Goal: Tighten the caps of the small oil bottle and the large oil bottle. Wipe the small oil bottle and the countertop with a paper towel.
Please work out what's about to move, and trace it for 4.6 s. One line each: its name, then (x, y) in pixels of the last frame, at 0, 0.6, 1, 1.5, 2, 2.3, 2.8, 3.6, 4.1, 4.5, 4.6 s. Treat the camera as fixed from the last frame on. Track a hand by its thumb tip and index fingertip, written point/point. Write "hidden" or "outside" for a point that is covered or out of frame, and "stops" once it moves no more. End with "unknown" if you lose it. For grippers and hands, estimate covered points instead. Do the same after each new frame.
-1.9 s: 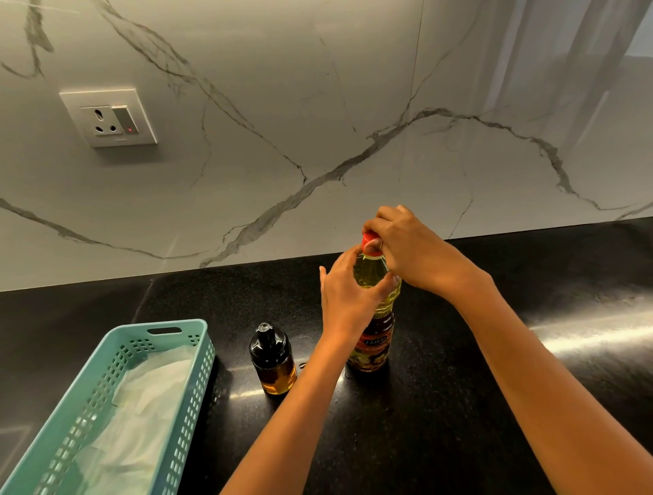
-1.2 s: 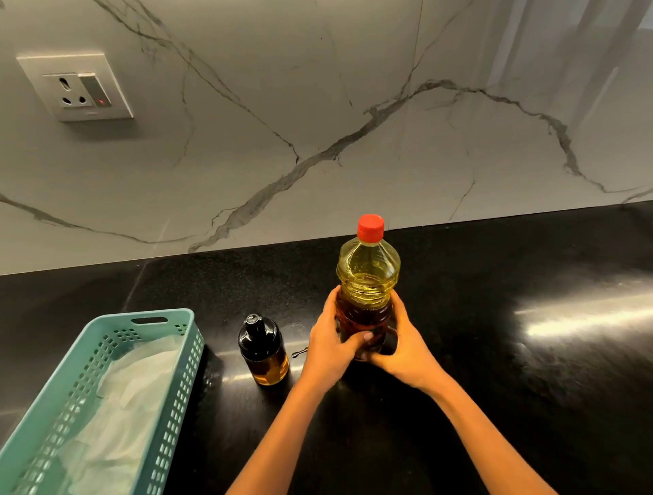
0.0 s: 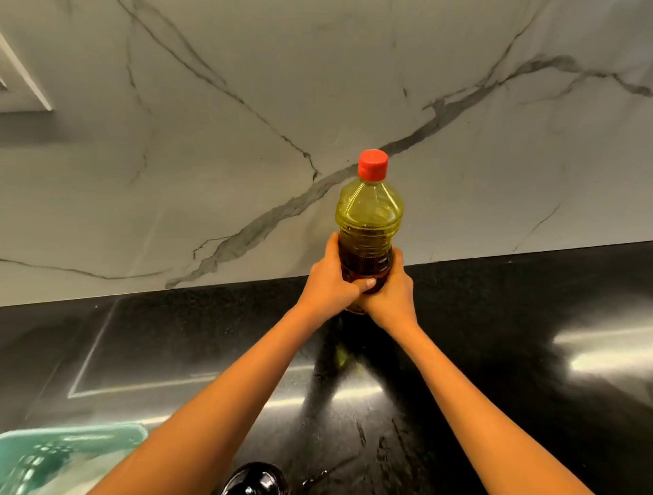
white paper towel: (87, 475) (87, 475) (87, 475) (87, 475) (119, 473) (119, 471) outside outside outside (97, 486) (121, 479)
left hand: (375, 280)/(348, 233) (353, 290)/(324, 230) outside/(106, 424) outside outside outside outside outside outside outside outside
right hand: (346, 294)/(373, 248) (342, 292)/(396, 237) (151, 468)/(232, 331) outside outside outside outside outside outside outside outside

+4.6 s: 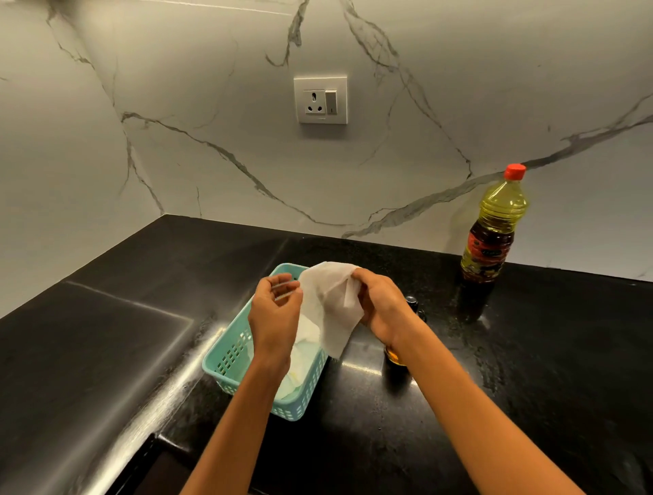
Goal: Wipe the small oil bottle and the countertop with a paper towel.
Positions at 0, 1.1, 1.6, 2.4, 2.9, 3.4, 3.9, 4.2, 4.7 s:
white paper towel: (331, 302) (455, 349) (410, 338) (407, 338) (411, 324) (412, 314) (396, 329) (392, 328) (410, 327)
left hand: (302, 286)/(292, 275) (410, 304)/(412, 281) (409, 301)/(413, 289) (413, 306)/(413, 291) stops
right hand: (349, 272)/(337, 278) (477, 344)/(476, 325) (418, 345)/(429, 321) (418, 339)/(421, 314) (419, 332)/(425, 303) (420, 327)/(421, 295) (397, 352)/(387, 330) (391, 352)/(385, 323) (417, 328)/(416, 303)

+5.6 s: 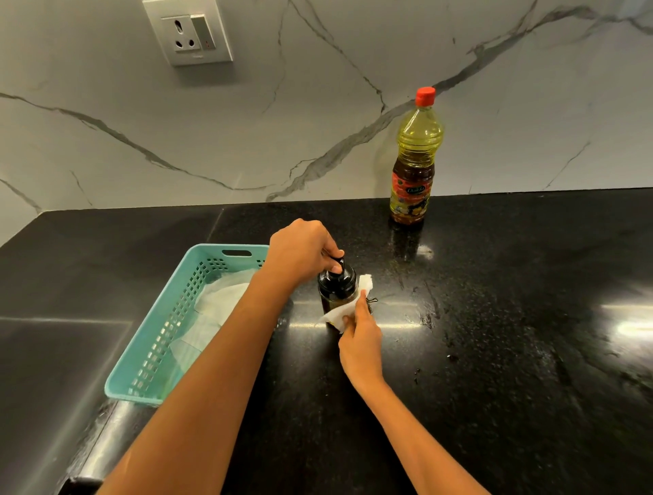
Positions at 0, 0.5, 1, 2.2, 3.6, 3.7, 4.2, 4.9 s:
small oil bottle with black cap: (337, 291) (337, 292) (337, 291) (338, 290) (339, 286) (340, 284) (343, 273) (344, 270)
white paper towel: (349, 306) (344, 318) (330, 319) (315, 299) (359, 286) (359, 287) (358, 276) (349, 278)
left hand: (341, 266)/(342, 250) (342, 266)/(342, 251) (342, 265)/(343, 250) (341, 265)/(343, 251) (333, 270)/(337, 253) (331, 271)/(336, 255) (330, 270)/(336, 256) (337, 274)/(339, 263)
right hand: (349, 317)/(362, 289) (356, 318)/(351, 314) (339, 338)/(334, 330) (335, 328)/(317, 302) (360, 275)/(346, 273) (359, 274)/(344, 267) (348, 276)/(333, 264) (338, 284)/(322, 288)

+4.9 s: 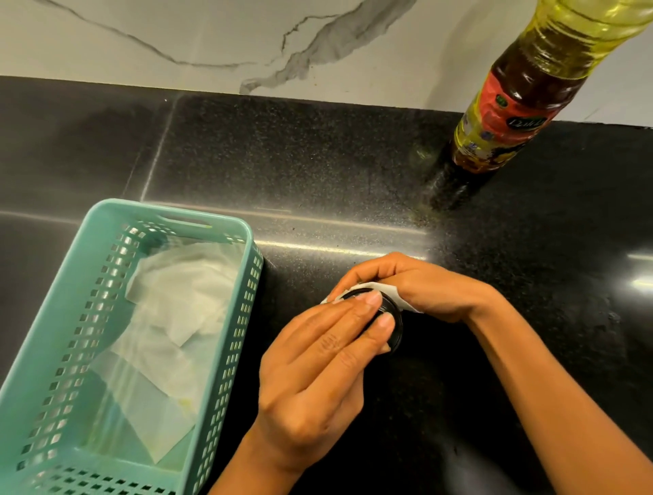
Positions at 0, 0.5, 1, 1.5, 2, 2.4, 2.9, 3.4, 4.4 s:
small oil bottle with black cap: (386, 322) (389, 324) (376, 365) (364, 349) (370, 360) (369, 361) (364, 369) (369, 366) (381, 344)
white paper towel: (380, 290) (380, 283) (373, 358) (361, 346) (384, 363) (403, 377) (391, 360) (390, 366) (366, 338)
left hand: (370, 320)/(378, 309) (368, 321)/(378, 308) (377, 337)/(380, 315) (380, 318)/(386, 296) (390, 316)/(385, 278) (396, 312)/(387, 288) (390, 318)/(393, 288) (387, 321)/(393, 293) (389, 321)/(394, 294)
right hand: (359, 296)/(332, 302) (349, 295)/(334, 307) (384, 349)/(397, 305) (359, 383)/(334, 347) (329, 349)/(326, 335) (400, 381)/(392, 366) (401, 349)/(427, 339) (411, 337)/(443, 335) (341, 373)/(326, 345)

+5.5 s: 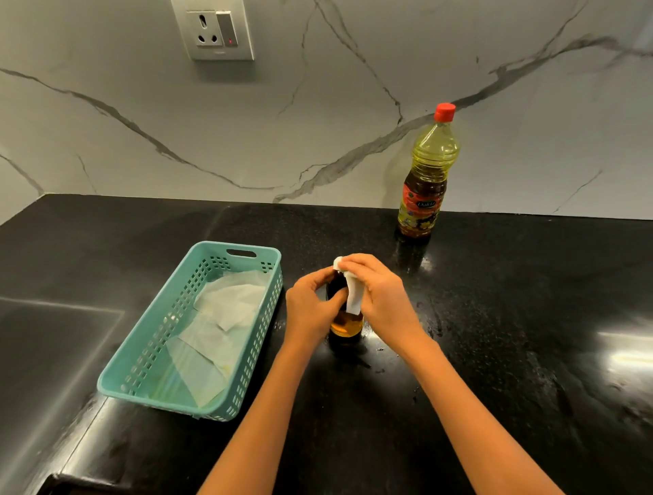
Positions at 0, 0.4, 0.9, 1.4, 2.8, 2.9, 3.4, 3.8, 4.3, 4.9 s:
small oil bottle with black cap: (345, 304) (346, 305) (347, 302) (351, 290) (370, 200) stops
white paper towel: (352, 288) (352, 289) (379, 304) (415, 302) (459, 247) (464, 243) (456, 266) (345, 263) (470, 267) (481, 300)
left hand: (350, 289)/(346, 265) (352, 290)/(345, 263) (368, 316)/(333, 271) (374, 305)/(349, 276) (388, 208)/(361, 187) (384, 214)/(351, 187) (326, 344)/(297, 313) (318, 342)/(300, 314) stops
right hand: (354, 284)/(341, 262) (351, 287)/(342, 262) (395, 302)/(377, 283) (431, 291)/(426, 279) (472, 242)/(478, 238) (473, 238)/(479, 232) (426, 260)/(445, 250) (323, 277)/(327, 256) (434, 275)/(450, 259) (459, 318)/(463, 291)

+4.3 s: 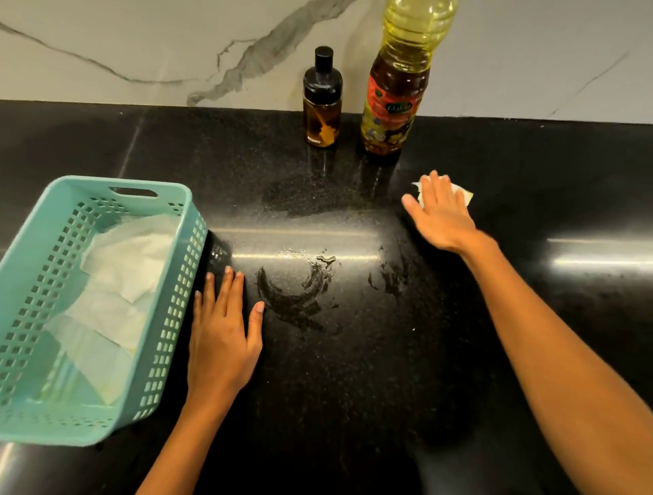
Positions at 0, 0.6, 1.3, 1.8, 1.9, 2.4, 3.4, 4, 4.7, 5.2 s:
white paper towel: (447, 195) (455, 237) (471, 376) (490, 413) (399, 417) (480, 342) (392, 368) (329, 340) (332, 324) (306, 249)
left hand: (261, 305)/(236, 271) (258, 303)/(236, 270) (242, 425)/(223, 376) (237, 418)/(220, 376) (236, 419)/(221, 377) (235, 425)/(221, 377) (235, 427)/(222, 379) (241, 428)/(227, 372) stops
right hand: (404, 207)/(423, 183) (429, 258)/(436, 225) (428, 399)/(444, 349) (406, 435)/(443, 363) (332, 476)/(370, 380) (400, 349)/(440, 303) (361, 416)/(375, 336) (306, 398)/(314, 319) (302, 387)/(306, 313) (263, 298)/(282, 244)

